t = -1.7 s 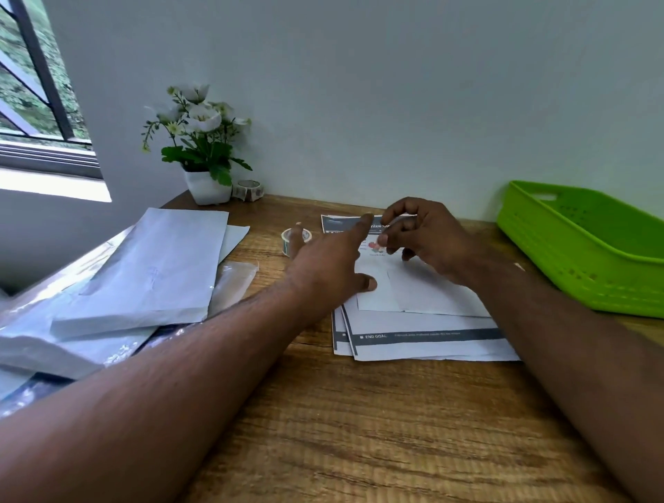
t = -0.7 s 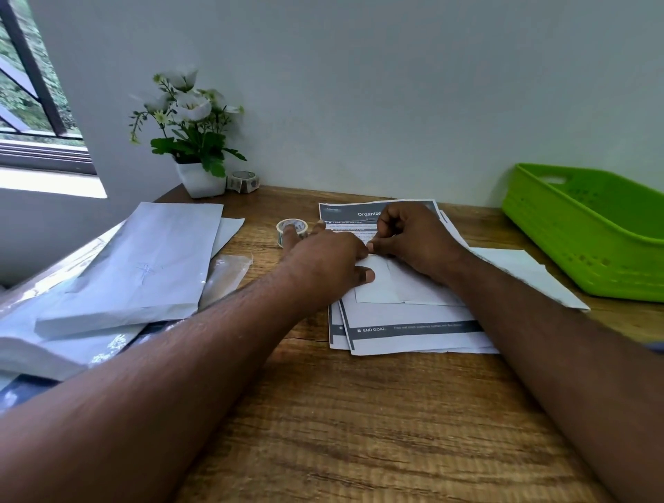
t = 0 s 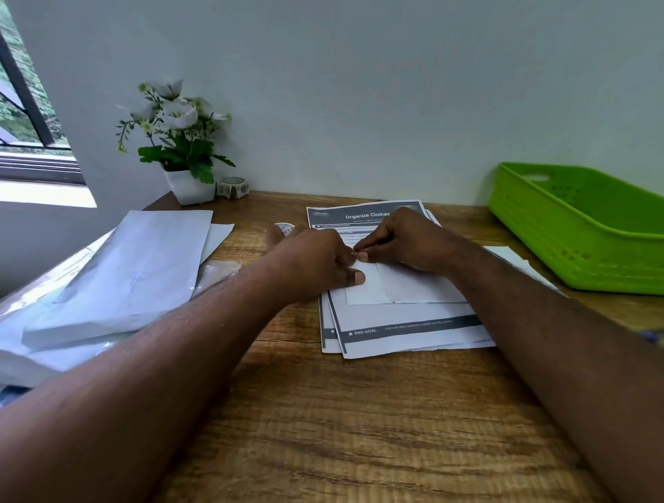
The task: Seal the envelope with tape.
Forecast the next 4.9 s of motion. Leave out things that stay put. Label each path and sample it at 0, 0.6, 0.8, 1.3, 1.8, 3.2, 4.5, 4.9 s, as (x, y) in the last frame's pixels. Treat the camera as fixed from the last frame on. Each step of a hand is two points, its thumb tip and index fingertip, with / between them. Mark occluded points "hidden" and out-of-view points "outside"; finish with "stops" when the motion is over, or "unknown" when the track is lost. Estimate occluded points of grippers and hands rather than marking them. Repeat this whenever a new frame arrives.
white envelope with stamp: (431, 279) (431, 277) (432, 278) (435, 278) (433, 279) (430, 268) (628, 123) (609, 166)
left hand: (364, 270)/(353, 259) (364, 271)/(340, 253) (364, 272)/(340, 251) (363, 271)/(349, 245) (362, 274)/(347, 245) (359, 267)/(364, 248) (578, 143)/(575, 128) unknown
right hand: (356, 256)/(352, 249) (347, 251)/(353, 252) (346, 255)/(350, 255) (363, 250)/(356, 250) (363, 241)/(366, 228) (518, 252)/(522, 245) outside unknown

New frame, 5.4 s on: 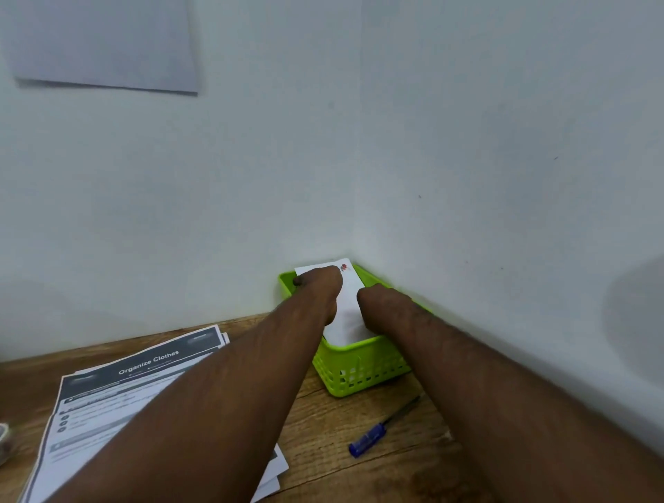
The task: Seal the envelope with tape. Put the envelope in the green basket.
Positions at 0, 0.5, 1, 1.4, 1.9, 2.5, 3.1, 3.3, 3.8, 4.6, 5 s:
white envelope with stamp: (343, 305) (345, 306) (329, 309) stops
printed sheet titled Organize Clothes: (124, 410) (124, 410) (124, 410) (143, 433) (172, 427) (194, 416) (204, 447) (208, 449) (186, 458) (203, 442) (203, 440)
right hand: (374, 305)/(368, 299) (388, 305)/(385, 299) (324, 293)/(322, 289) (130, 447)/(146, 434) (171, 389)/(178, 386) (218, 368)/(231, 316) (251, 375)/(220, 386) (260, 372)/(221, 387) (140, 401)/(142, 372) (185, 402)/(213, 368) (174, 420)/(210, 365)

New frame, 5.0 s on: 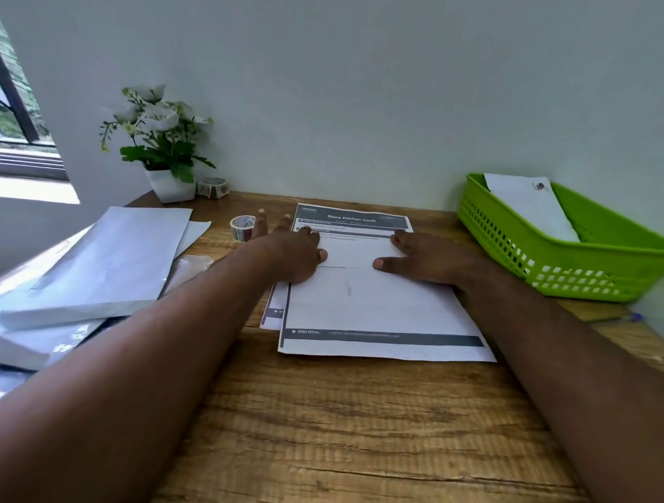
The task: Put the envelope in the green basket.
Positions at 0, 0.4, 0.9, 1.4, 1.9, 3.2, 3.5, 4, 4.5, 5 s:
printed sheet titled Organize Clothes: (371, 290) (371, 289) (375, 297) (365, 270) (355, 274) (355, 264) (355, 264) (357, 247) (364, 256) (352, 256)
left hand: (321, 246)/(317, 228) (327, 247)/(334, 194) (325, 247)/(334, 235) (338, 246)/(343, 244) (344, 257)/(346, 237) (284, 258)/(319, 220) (303, 252)/(325, 215) (325, 229)/(339, 186) (354, 263)/(336, 252) (344, 260)/(346, 234)
right hand: (374, 260)/(392, 233) (371, 258)/(384, 218) (365, 264)/(375, 224) (385, 248)/(377, 244) (359, 262)/(358, 257) (390, 259)/(391, 234) (386, 267)/(391, 233) (389, 240)/(389, 208) (384, 243)/(400, 265) (362, 260)/(360, 242)

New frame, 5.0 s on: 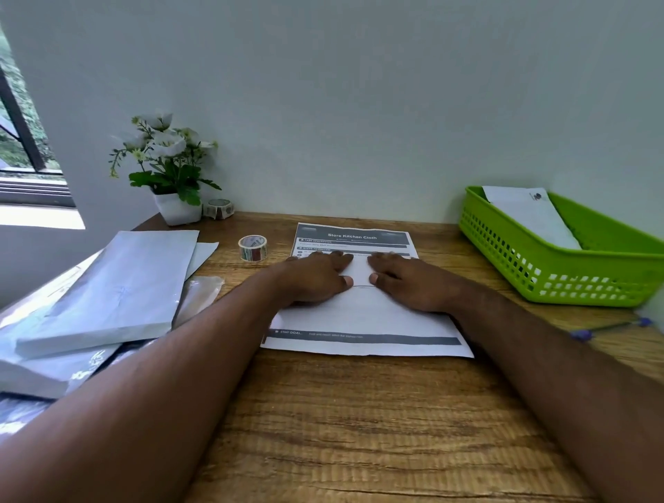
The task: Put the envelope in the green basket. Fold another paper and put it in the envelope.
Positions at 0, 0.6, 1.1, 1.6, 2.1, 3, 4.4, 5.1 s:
printed sheet titled Organize Clothes: (360, 271) (364, 273) (356, 271) (341, 275) (344, 268) (351, 261) (336, 266) (336, 266)
plain white envelope: (128, 288) (128, 288) (128, 288) (128, 288) (128, 288) (90, 288) (240, 189) (276, 151)
left hand: (353, 275)/(353, 249) (357, 278)/(353, 235) (323, 276)/(334, 251) (325, 275)/(333, 253) (290, 267)/(303, 254) (175, 243)/(163, 235) (239, 152)/(287, 168) (278, 171)/(252, 174)
right hand: (371, 274)/(367, 257) (364, 276)/(363, 254) (376, 261)/(371, 249) (354, 267)/(362, 238) (359, 255)/(371, 257) (327, 255)/(328, 255) (295, 220)/(286, 197) (352, 185)/(348, 195)

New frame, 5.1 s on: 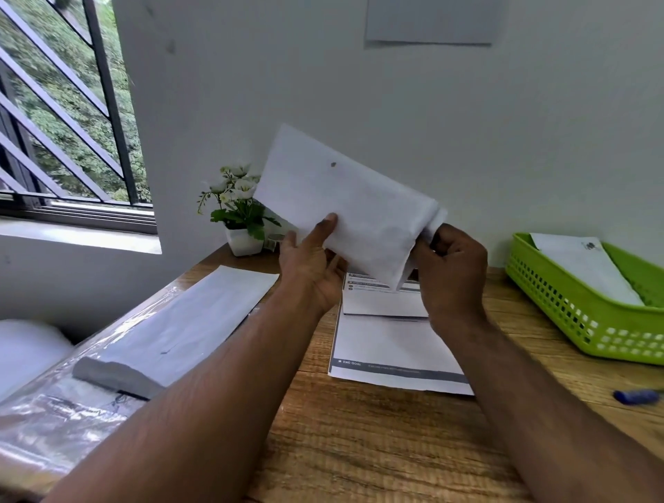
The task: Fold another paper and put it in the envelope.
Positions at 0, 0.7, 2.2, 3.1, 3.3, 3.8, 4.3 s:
printed sheet titled Organize Clothes: (399, 303) (399, 303) (399, 303) (413, 307) (422, 297) (427, 279) (371, 259)
plain white envelope: (348, 204) (317, 216) (346, 242) (296, 239) (295, 235) (275, 225) (281, 220)
left hand: (344, 218)/(317, 218) (334, 196)/(356, 194) (336, 212)/(376, 230) (278, 206)/(312, 220) (278, 207)/(307, 215) (258, 201)/(291, 209) (275, 195)/(292, 203)
right hand: (410, 233)/(406, 242) (384, 257)/(373, 263) (375, 269)/(368, 221) (428, 318)/(443, 287) (441, 293)/(456, 284) (449, 271)/(461, 274) (390, 251)/(389, 246)

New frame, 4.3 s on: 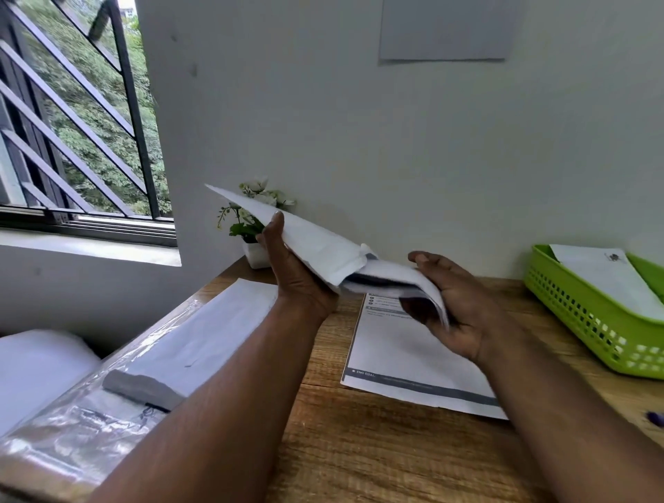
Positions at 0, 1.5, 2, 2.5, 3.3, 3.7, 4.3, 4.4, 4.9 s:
printed sheet titled Organize Clothes: (389, 274) (398, 284) hidden hidden hidden hidden hidden hidden hidden
plain white envelope: (301, 236) (327, 246) (329, 250) (352, 250) (380, 261) (411, 301) (411, 299) (412, 299) (410, 294)
left hand: (295, 212)/(310, 218) (327, 232)/(340, 235) (332, 236)/(344, 237) (356, 248)/(383, 256) (349, 233)/(328, 242) (427, 357)/(423, 332) (418, 335)/(415, 331) (418, 336)/(419, 329) (430, 337)/(429, 340)
right hand: (408, 266)/(407, 261) (385, 287)/(399, 284) (377, 290)/(389, 253) (385, 296)/(383, 284) (435, 280)/(412, 280) (449, 350)/(428, 336) (439, 339)/(440, 334) (437, 340)/(443, 334) (432, 333)/(435, 333)

